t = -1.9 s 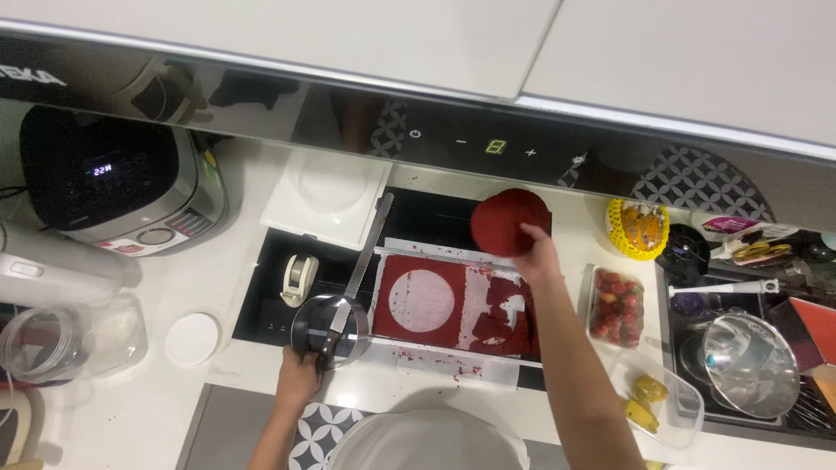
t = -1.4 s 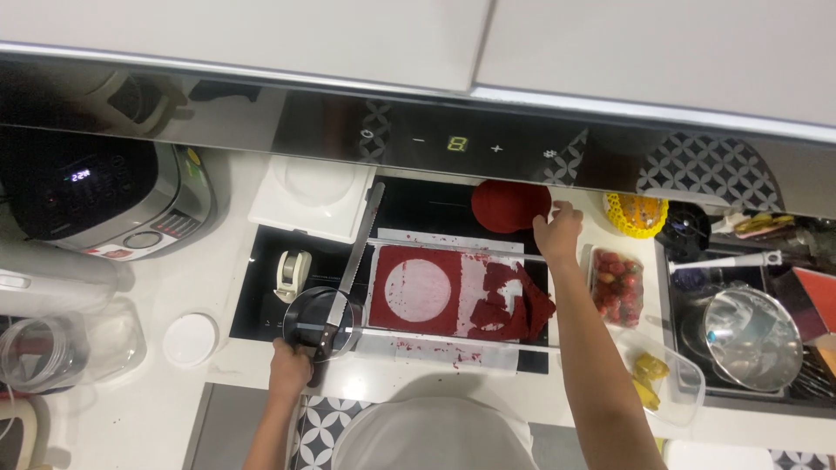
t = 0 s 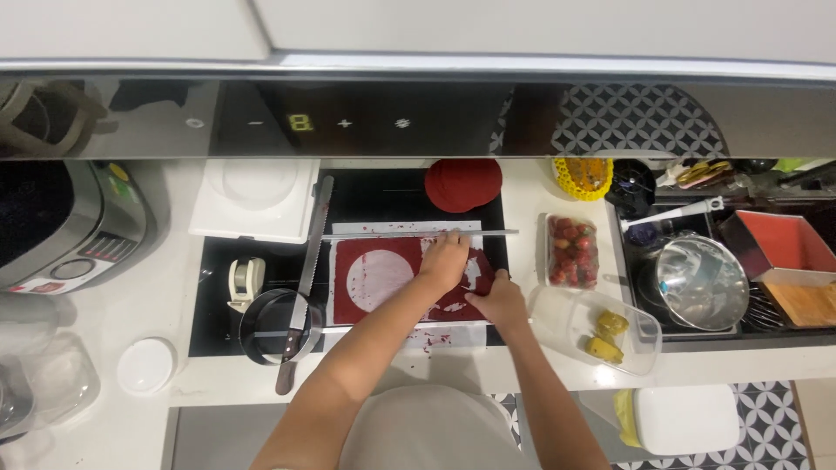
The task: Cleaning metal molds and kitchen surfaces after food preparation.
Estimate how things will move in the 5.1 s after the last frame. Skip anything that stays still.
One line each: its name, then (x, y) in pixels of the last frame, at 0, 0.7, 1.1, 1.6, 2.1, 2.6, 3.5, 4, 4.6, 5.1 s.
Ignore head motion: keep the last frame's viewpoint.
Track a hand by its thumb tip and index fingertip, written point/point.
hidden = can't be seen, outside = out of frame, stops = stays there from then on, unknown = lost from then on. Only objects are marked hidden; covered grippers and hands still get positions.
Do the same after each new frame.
red cake scraps: (425, 278) (426, 276) (411, 271) (384, 277) (370, 277) (373, 278) (355, 283) (310, 305) (312, 305) (300, 310)
left hand: (466, 262)/(465, 236) (448, 301)/(459, 257) (398, 276)/(407, 256) (363, 264)/(378, 263) (367, 269)/(365, 257) (382, 285)/(378, 269) (339, 268)/(347, 262) (294, 293)/(301, 281) (294, 293)/(302, 282) (286, 297)/(294, 286)
right hand: (468, 296)/(494, 284) (473, 280)/(478, 273) (438, 241)/(434, 226) (403, 249)/(408, 232) (387, 262)/(395, 242) (400, 259)/(418, 241) (388, 270)/(396, 256) (385, 339)/(390, 331) (378, 315)/(396, 282) (339, 305)/(356, 258)

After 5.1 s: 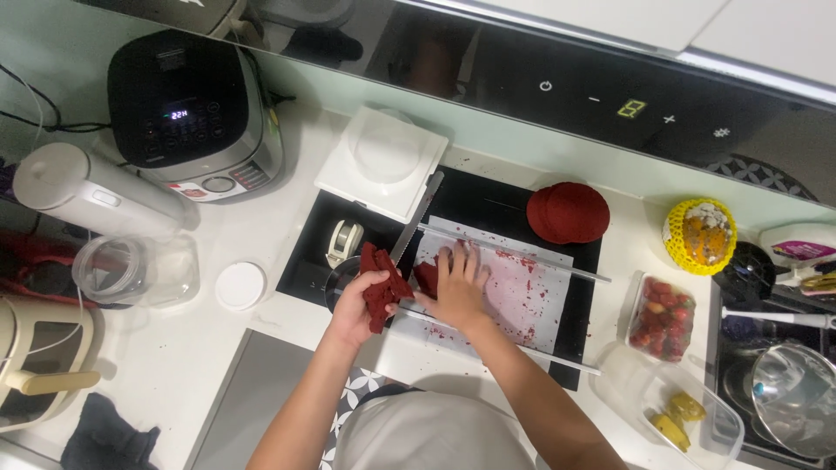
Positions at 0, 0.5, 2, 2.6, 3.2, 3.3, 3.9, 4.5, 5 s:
red cake scraps: (383, 286) (391, 285) (455, 255) (448, 246) (446, 245) (447, 246) (441, 257) (455, 261) (575, 323)
left hand: (383, 272)/(389, 263) (391, 273)/(399, 264) (457, 243)/(479, 244) (433, 221)/(461, 222) (430, 222)/(457, 221) (430, 222)/(459, 222) (443, 243)/(467, 245) (446, 238)/(475, 243) (559, 294)/(589, 301)
right hand: (418, 292)/(443, 252) (434, 286)/(448, 252) (450, 283)/(485, 238) (469, 314)/(468, 307) (458, 347)/(435, 334) (444, 356)/(426, 346) (448, 286)/(451, 253) (455, 301)/(492, 252) outside

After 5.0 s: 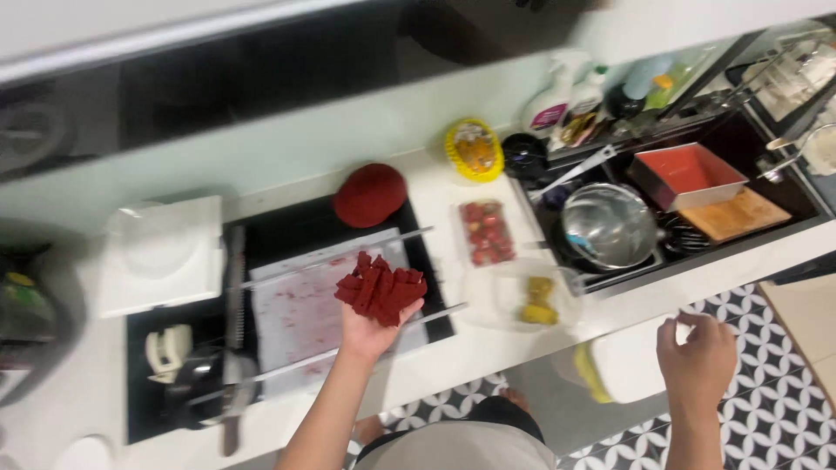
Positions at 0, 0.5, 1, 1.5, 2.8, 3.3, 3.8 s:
red cake scraps: (381, 289) (585, 283) (669, 302) (685, 329) (666, 306) hidden hidden
metal ring mold: (212, 388) (212, 388) (212, 388) (212, 388) (212, 388) (212, 388) (219, 362)
long metal rod: (327, 355) (327, 355) (327, 355) (327, 355) (327, 355) (327, 355) (348, 324)
white trash bin lid: (636, 362) (622, 353) (638, 349) (677, 380) (643, 372) hidden hidden
left hand: (354, 275)/(382, 264) (558, 269)/(587, 259) (639, 281)/(673, 277) (655, 303)/(691, 305) (625, 301)/(634, 308) (336, 358)/(333, 359) (259, 372)/(244, 368)
right hand: (670, 322)/(680, 327) (644, 324)/(647, 307) (664, 319)/(669, 301) (689, 357)/(689, 329) (661, 362)/(672, 336) (436, 306)/(435, 300) (419, 303)/(418, 294)

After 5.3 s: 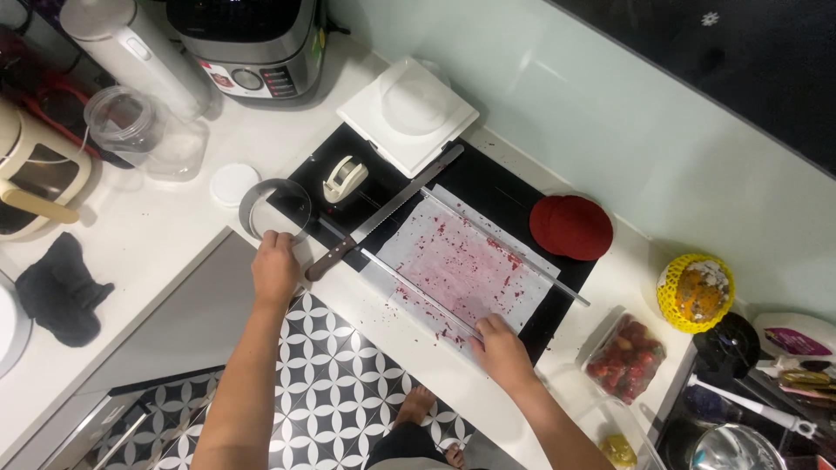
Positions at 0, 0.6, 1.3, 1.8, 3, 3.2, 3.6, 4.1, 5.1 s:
long metal rod: (425, 295) (447, 282) (470, 265) (480, 256) (487, 250) stops
parchment paper: (457, 272) (457, 272) (453, 280) (458, 284) (437, 312) (440, 314) (443, 313) (486, 331) outside
left hand: (286, 247)/(292, 239) (400, 315)/(396, 336) (421, 319)/(419, 340) (423, 324)/(422, 335) (393, 355)/(392, 366) (402, 355)/(397, 369) (411, 354)/(405, 366) (443, 365)/(433, 377) outside
right hand: (472, 340)/(479, 332) (488, 316)/(492, 312) (503, 290)/(506, 287) (510, 277)/(514, 272) (510, 270)/(516, 256) (518, 307)/(529, 298) (519, 321)/(522, 320) (571, 353)/(578, 355) outside

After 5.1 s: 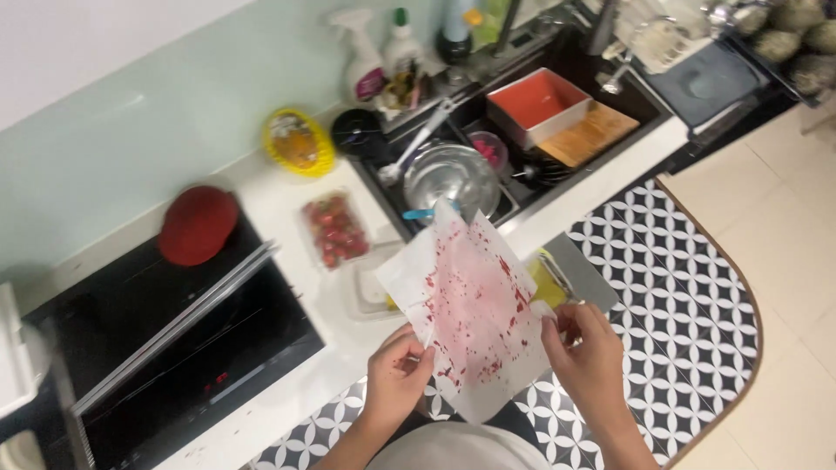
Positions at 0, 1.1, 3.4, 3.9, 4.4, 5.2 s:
parchment paper: (470, 311) (541, 311) (526, 296) hidden hidden hidden
white trash bin lid: (529, 381) (529, 381) hidden (520, 314) (552, 249) (552, 249)
left hand: (433, 351)/(421, 361) (559, 278)/(557, 278) (448, 392)/(447, 393) (483, 338)/(483, 334) (501, 97)/(508, 108) (480, 67)/(479, 76)
right hand: (545, 321)/(556, 318) (559, 271)/(566, 273) unknown

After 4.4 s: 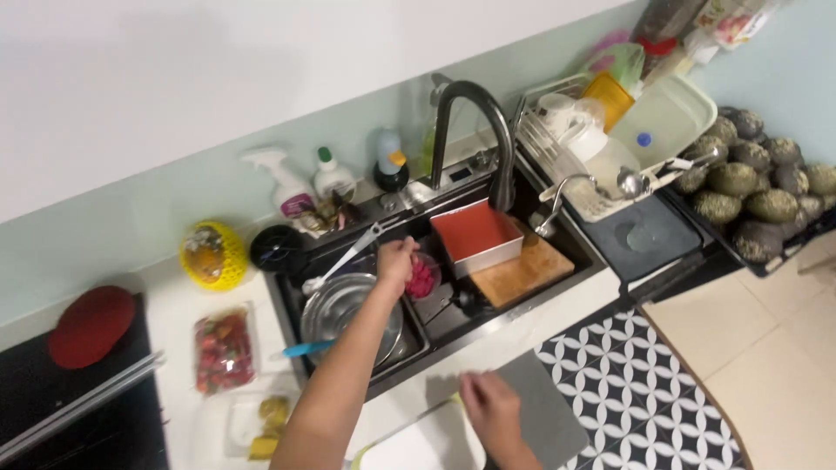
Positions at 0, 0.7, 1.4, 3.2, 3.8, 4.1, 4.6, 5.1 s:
left hand: (410, 240)/(417, 251) (412, 201)/(412, 209) (487, 192)/(461, 195) (438, 208)/(440, 210) (416, 204)/(412, 196) (441, 199)/(444, 205) (449, 227)/(444, 234) (461, 250)/(449, 240)
right hand: (457, 382)/(459, 379) (466, 200)/(467, 202) (484, 187)/(473, 189) (470, 225)/(459, 219) (497, 190)/(480, 180) (499, 177)/(488, 179) (477, 175)/(474, 184) (470, 170)/(470, 172)

